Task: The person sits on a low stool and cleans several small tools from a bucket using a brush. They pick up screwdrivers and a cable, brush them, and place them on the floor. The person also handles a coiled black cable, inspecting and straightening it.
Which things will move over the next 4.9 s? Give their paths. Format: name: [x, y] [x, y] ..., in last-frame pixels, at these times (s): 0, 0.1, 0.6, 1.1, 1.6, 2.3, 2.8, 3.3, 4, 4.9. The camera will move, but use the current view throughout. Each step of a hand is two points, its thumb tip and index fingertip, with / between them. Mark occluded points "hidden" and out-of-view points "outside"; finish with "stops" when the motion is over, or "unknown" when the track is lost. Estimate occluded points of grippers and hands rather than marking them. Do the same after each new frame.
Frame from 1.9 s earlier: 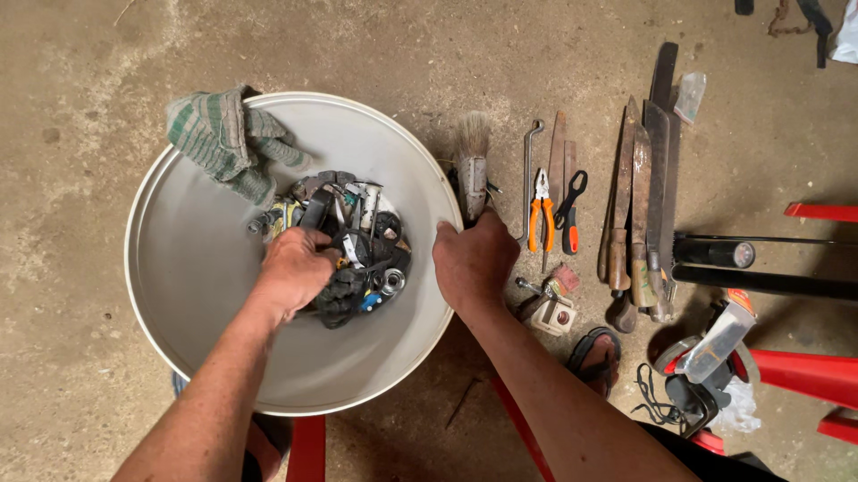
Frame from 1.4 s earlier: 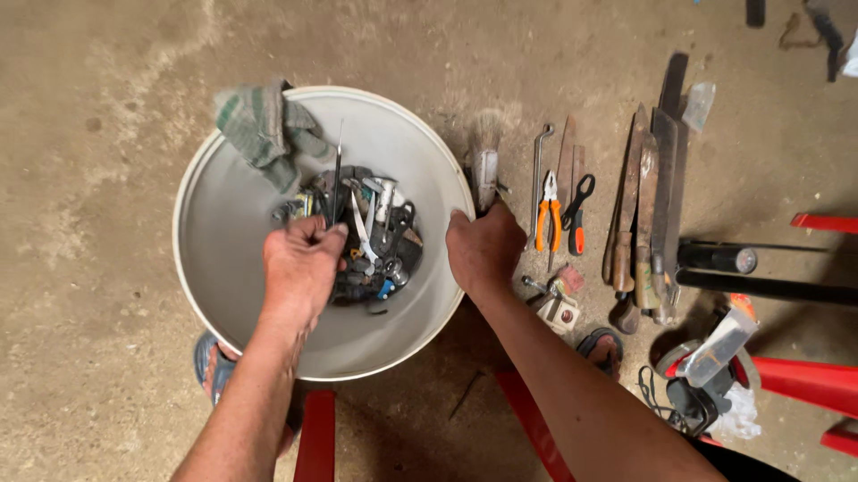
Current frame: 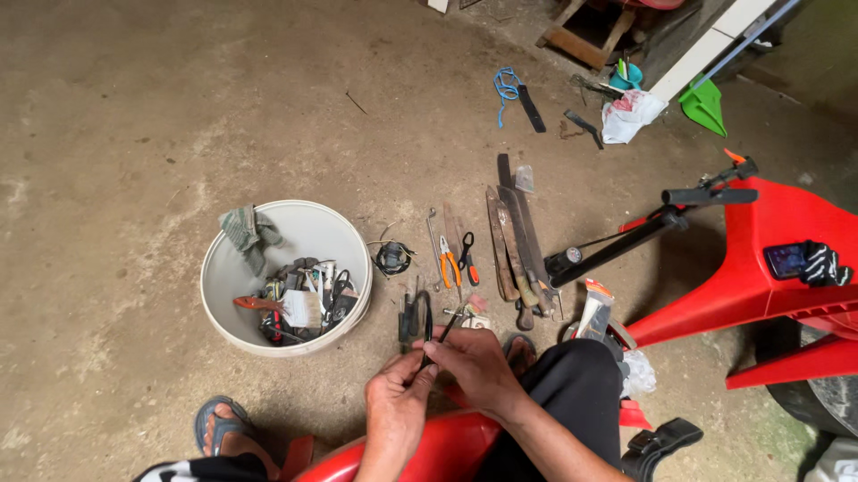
coiled black cable: [426, 328] [414, 332] [431, 343] [427, 359] [432, 369] [416, 342] [445, 358] [388, 349] [398, 326] [392, 343]
left hand: [433, 367]/[431, 347] [439, 370]/[439, 349] [452, 384]/[453, 363] [464, 403]/[463, 374] [462, 414]/[466, 387] [366, 341]/[378, 332] [433, 355]/[446, 363] [358, 335]/[371, 343] [336, 330]/[366, 330] [345, 343]/[356, 347]
right hand: [433, 349]/[423, 352] [444, 351]/[428, 351] [462, 357]/[451, 355] [480, 348]/[469, 339] [475, 353]/[470, 357] [474, 362]/[458, 337] [457, 357]/[467, 353] [437, 373]/[422, 363] [465, 354]/[453, 364] [452, 361]/[435, 364]

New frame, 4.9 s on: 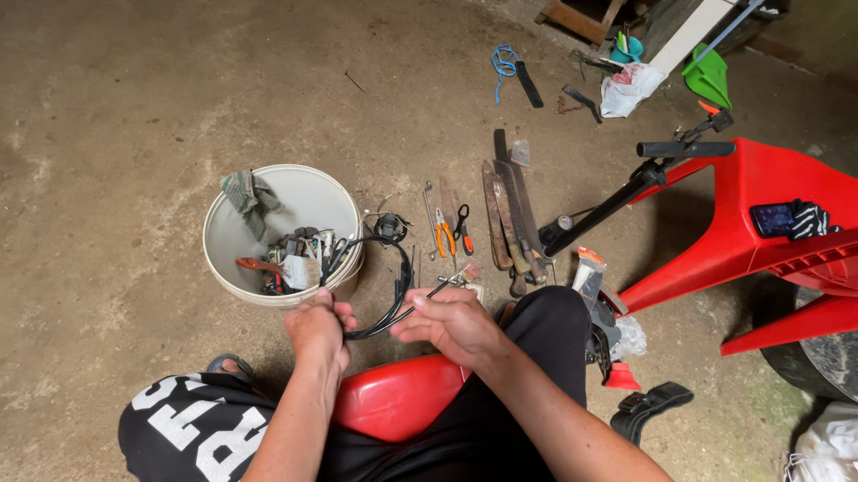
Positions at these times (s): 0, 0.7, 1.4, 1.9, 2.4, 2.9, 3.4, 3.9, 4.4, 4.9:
coiled black cable: [366, 287] [359, 266] [343, 256] [346, 263] [420, 252] [449, 248] [428, 257] [369, 236] [338, 231] [370, 239]
left hand: [325, 289]/[335, 293] [308, 267]/[326, 272] [317, 261]/[324, 260] [350, 257]/[351, 241] [385, 256]/[383, 244] [398, 271]/[399, 265] [403, 271]/[408, 267] [378, 284]/[381, 271] [370, 278]/[353, 255] [340, 242]/[319, 205]
right hand: [419, 297]/[405, 302] [411, 448]/[395, 437] [385, 390]/[378, 332] [380, 323]/[376, 277] [398, 306]/[396, 287] [413, 295]/[408, 270] [406, 297]/[400, 303] [439, 251]/[438, 259] [460, 263]/[443, 260] [494, 261]/[476, 252]

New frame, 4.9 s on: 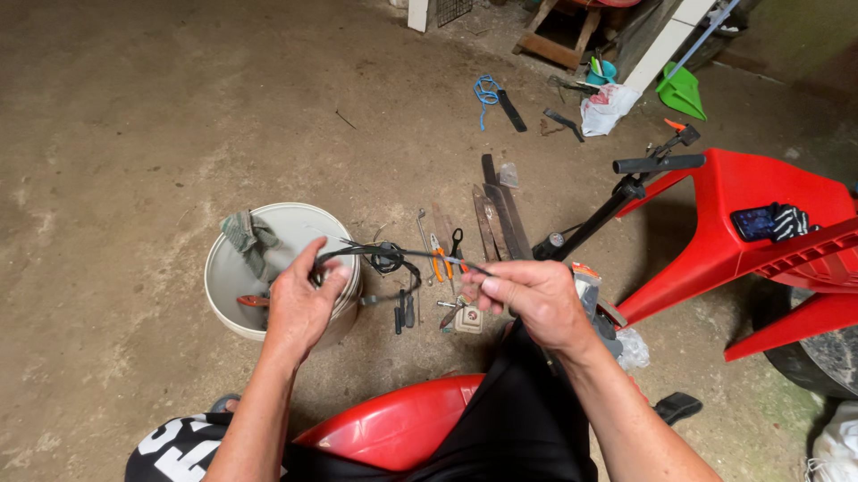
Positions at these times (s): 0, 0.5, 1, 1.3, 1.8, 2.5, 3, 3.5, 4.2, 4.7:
coiled black cable: [371, 268] [446, 314] [415, 282] [408, 281] [377, 250] [404, 304] [447, 284] [421, 296] [415, 274] [388, 271]
left hand: [343, 273]/[322, 239] [405, 314]/[419, 321] [359, 277]/[380, 281] [351, 276]/[373, 277] [316, 254]/[340, 250] [381, 261]/[399, 259] [446, 321]/[452, 305] [419, 304]/[414, 267] [353, 283]/[356, 264] [343, 275]/[354, 261]
right hand: [489, 282]/[471, 274] [490, 232]/[475, 230] [467, 272]/[454, 259] [461, 282]/[443, 267] [447, 328]/[427, 313] [484, 266]/[486, 255] [463, 237]/[465, 217] [465, 284]/[471, 266] [520, 233]/[515, 240] [420, 301]/[423, 281]

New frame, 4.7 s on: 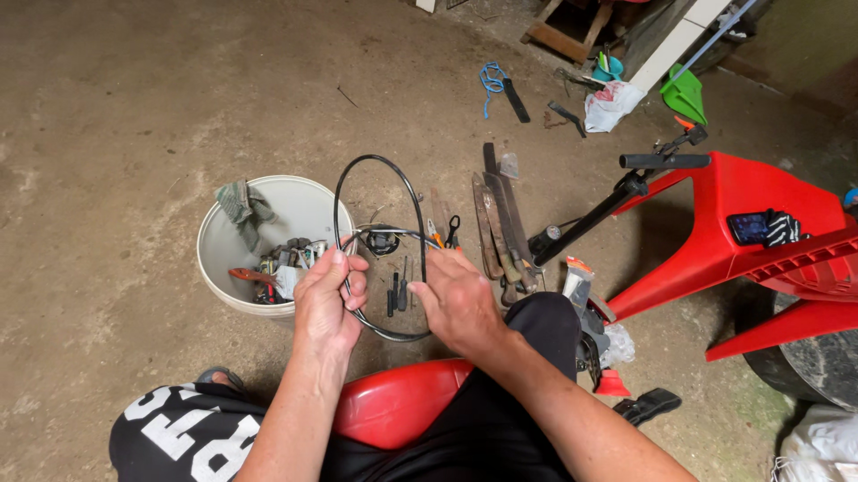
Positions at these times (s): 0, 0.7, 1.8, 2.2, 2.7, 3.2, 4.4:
coiled black cable: [385, 250] [365, 239] [402, 249] [409, 253] [362, 295] [352, 314] [334, 271]
left hand: [338, 252]/[350, 238] [298, 238]/[310, 228] [358, 275]/[335, 217] [363, 286]/[360, 276] [391, 277]/[403, 271] [360, 269]/[372, 259] [293, 255]/[303, 247]
right hand: [418, 282]/[422, 261] [449, 302]/[441, 285] [526, 250]/[519, 241] [534, 243]/[534, 224] [427, 290]/[417, 273] [446, 295]/[444, 279] [559, 264]/[563, 252]

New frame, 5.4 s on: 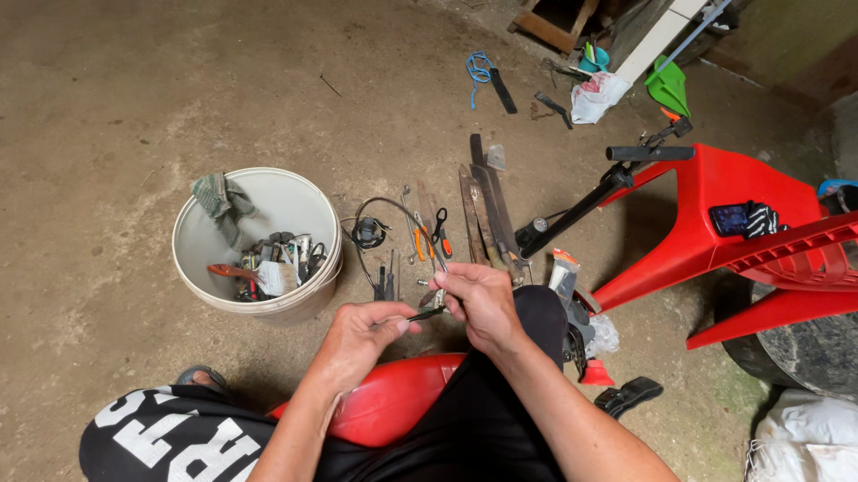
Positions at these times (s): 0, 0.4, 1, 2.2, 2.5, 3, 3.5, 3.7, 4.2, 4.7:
coiled black cable: [398, 261] [385, 306] [368, 295] [388, 297] [395, 307] [397, 330] [393, 329] [395, 337] [405, 327] [399, 338]
left hand: [406, 324]/[415, 316] [362, 292]/[369, 281] [328, 262]/[330, 252] [345, 297]/[355, 247] [372, 295]/[374, 289] [361, 298]/[367, 315] [363, 305]/[375, 295] [382, 314]/[386, 298] [391, 302]/[387, 263] [394, 321]/[384, 332]
right hand: [441, 275]/[436, 272] [446, 285]/[441, 259] [412, 305]/[400, 294] [414, 283]/[401, 265] [421, 281]/[415, 260] [412, 302]/[404, 281] [411, 289]/[407, 295] [406, 285]/[401, 290] [410, 278]/[402, 277] [390, 299]/[382, 284]

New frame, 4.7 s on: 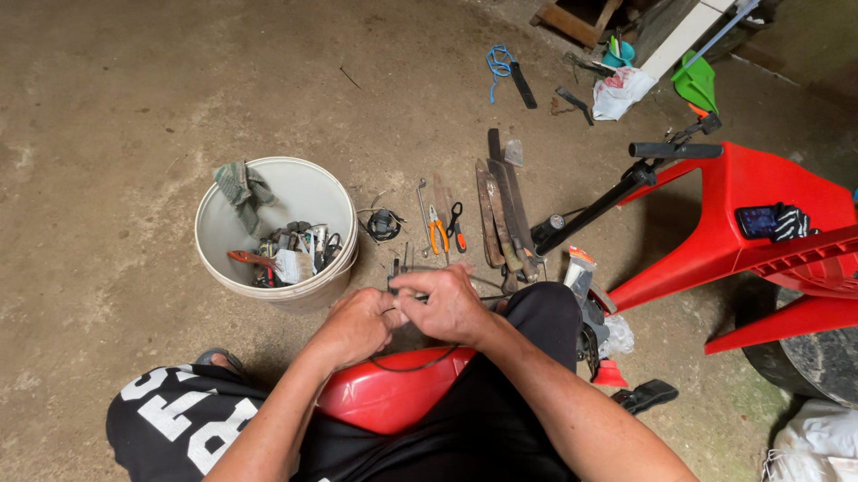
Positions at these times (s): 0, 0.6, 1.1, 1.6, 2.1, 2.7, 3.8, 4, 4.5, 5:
coiled black cable: [409, 335] [411, 322] [398, 325] [398, 321] [405, 304] [400, 279] [300, 246] [314, 249] [352, 240] [357, 266]
left hand: [405, 317]/[394, 329] [378, 287]/[394, 302] [400, 294]/[422, 300] [388, 289]/[404, 308] [375, 300]/[395, 318] [347, 284]/[381, 296] [228, 226]/[260, 222] [302, 236]/[322, 224] [395, 263]/[380, 267] [399, 297]/[393, 306]
right hand: [401, 296]/[393, 281] [408, 276]/[402, 257] [413, 294]/[406, 268] [407, 284]/[393, 256] [428, 245]/[419, 230] [441, 216]/[434, 198] [413, 287]/[406, 264] [409, 316]/[393, 285] [429, 310]/[409, 298] [410, 298]/[411, 282]

